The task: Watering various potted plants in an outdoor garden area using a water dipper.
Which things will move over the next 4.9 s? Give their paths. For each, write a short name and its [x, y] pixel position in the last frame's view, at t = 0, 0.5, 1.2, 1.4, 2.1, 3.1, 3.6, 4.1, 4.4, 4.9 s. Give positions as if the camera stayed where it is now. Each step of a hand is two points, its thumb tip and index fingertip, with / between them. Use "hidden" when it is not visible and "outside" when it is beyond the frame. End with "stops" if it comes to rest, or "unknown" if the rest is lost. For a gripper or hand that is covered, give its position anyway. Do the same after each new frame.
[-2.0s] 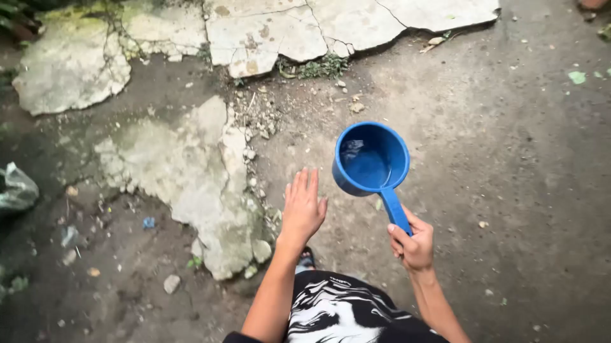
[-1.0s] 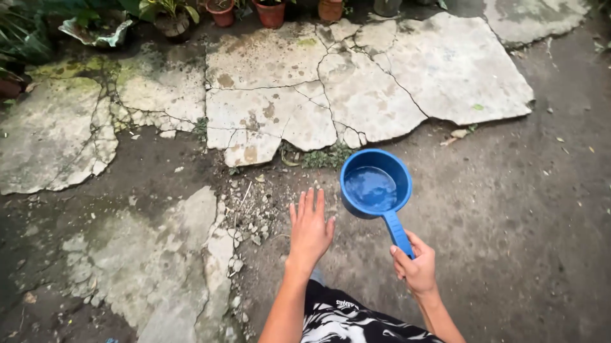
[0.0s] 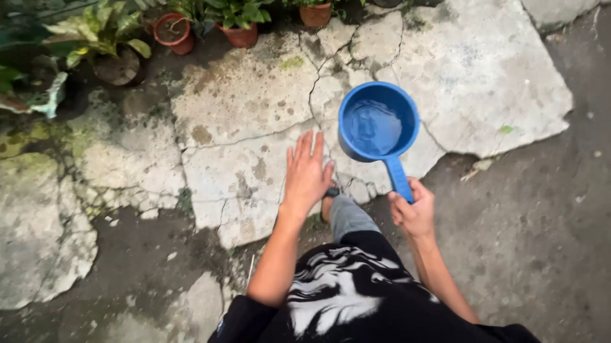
blue plastic water dipper: [379, 125] outside outside outside outside outside outside outside outside outside
left hand: [331, 164]/[318, 131] outside outside outside outside outside outside outside outside outside
right hand: [391, 194]/[394, 186] [378, 19]/[380, 11] outside outside outside outside outside outside outside outside

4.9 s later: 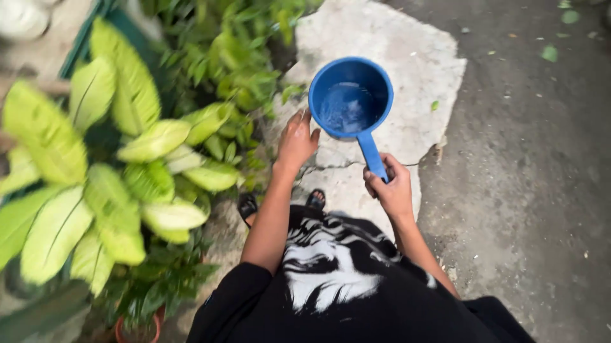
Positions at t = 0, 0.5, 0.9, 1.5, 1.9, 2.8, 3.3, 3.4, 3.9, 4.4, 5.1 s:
blue plastic water dipper: [351, 100] [437, 56] outside outside outside outside outside outside outside outside outside
left hand: [317, 131]/[307, 108] [384, 81]/[382, 57] [409, 0]/outside outside outside outside outside outside outside outside outside
right hand: [366, 172]/[368, 161] [438, 121]/[439, 112] [461, 25]/[463, 21] outside outside outside outside outside outside outside outside

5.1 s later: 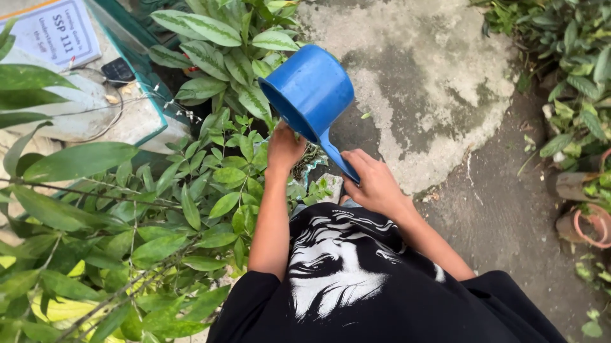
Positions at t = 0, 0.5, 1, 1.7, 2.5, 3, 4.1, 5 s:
blue plastic water dipper: [308, 94] [320, 95] [404, 127] outside outside outside outside outside
left hand: [305, 129]/[295, 130] [307, 136]/[297, 124] [361, 150]/[363, 138] outside outside outside outside outside
right hand: [346, 178]/[342, 156] [347, 188]/[343, 165] [396, 208]/[401, 189] outside outside outside outside outside

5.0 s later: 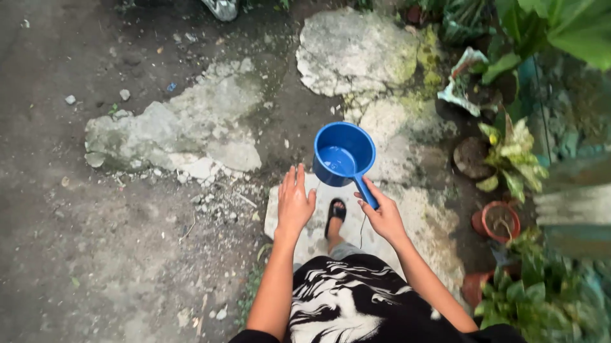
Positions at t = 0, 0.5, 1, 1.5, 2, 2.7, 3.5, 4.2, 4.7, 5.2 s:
blue plastic water dipper: [344, 155] [345, 62] outside outside outside outside outside outside outside outside
left hand: [313, 191]/[299, 165] [321, 104]/[304, 81] [297, 34]/[285, 9] [270, 3]/outside outside outside [327, 16]/[304, 11] outside outside [448, 27]/[432, 26]
right hand: [362, 200]/[363, 176] [366, 103]/[359, 80] [334, 35]/[324, 15] [302, 3]/outside outside outside outside outside outside outside

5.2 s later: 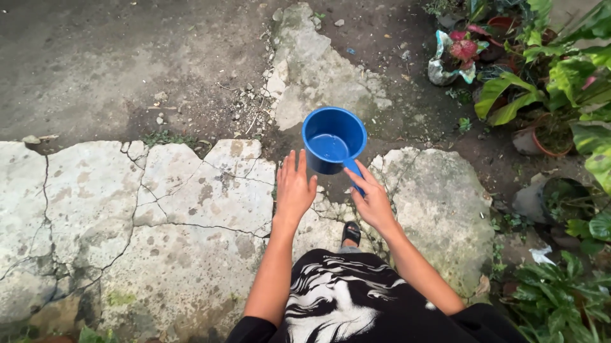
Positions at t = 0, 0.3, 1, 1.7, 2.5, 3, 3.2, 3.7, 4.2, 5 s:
blue plastic water dipper: [334, 141] [336, 162] [369, 198] [427, 250] [438, 281] [434, 268] stops
left hand: [314, 179]/[300, 151] [310, 198]/[297, 170] [338, 230]/[327, 201] [391, 276]/[379, 245] [396, 306]/[384, 274] [394, 293]/[381, 261] stops
right hand: [353, 189]/[345, 169] [351, 212]/[346, 191] [383, 254]/[378, 232] [445, 309]/[440, 285] [459, 340]/[452, 316] [453, 328]/[448, 304] [454, 325]/[450, 302] [456, 328]/[451, 306] [458, 331]/[454, 308] [457, 326]/[453, 303]

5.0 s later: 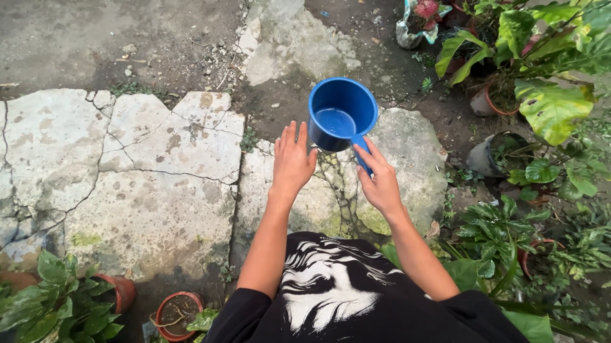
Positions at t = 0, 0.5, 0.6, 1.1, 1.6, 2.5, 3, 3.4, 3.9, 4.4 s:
blue plastic water dipper: [343, 115] [341, 116] [340, 117] [335, 120] [304, 105] [253, 42] outside outside outside outside
left hand: [314, 151]/[302, 123] [315, 152]/[302, 124] [314, 152]/[302, 125] [312, 158]/[299, 130] [284, 146]/[271, 117] [235, 90]/[223, 59] [270, 9]/outside outside outside outside
right hand: [360, 167]/[356, 146] [358, 168]/[354, 147] [358, 169]/[353, 147] [354, 173]/[349, 152] [325, 158]/[318, 136] [268, 93]/[263, 72] [303, 7]/outside outside outside outside

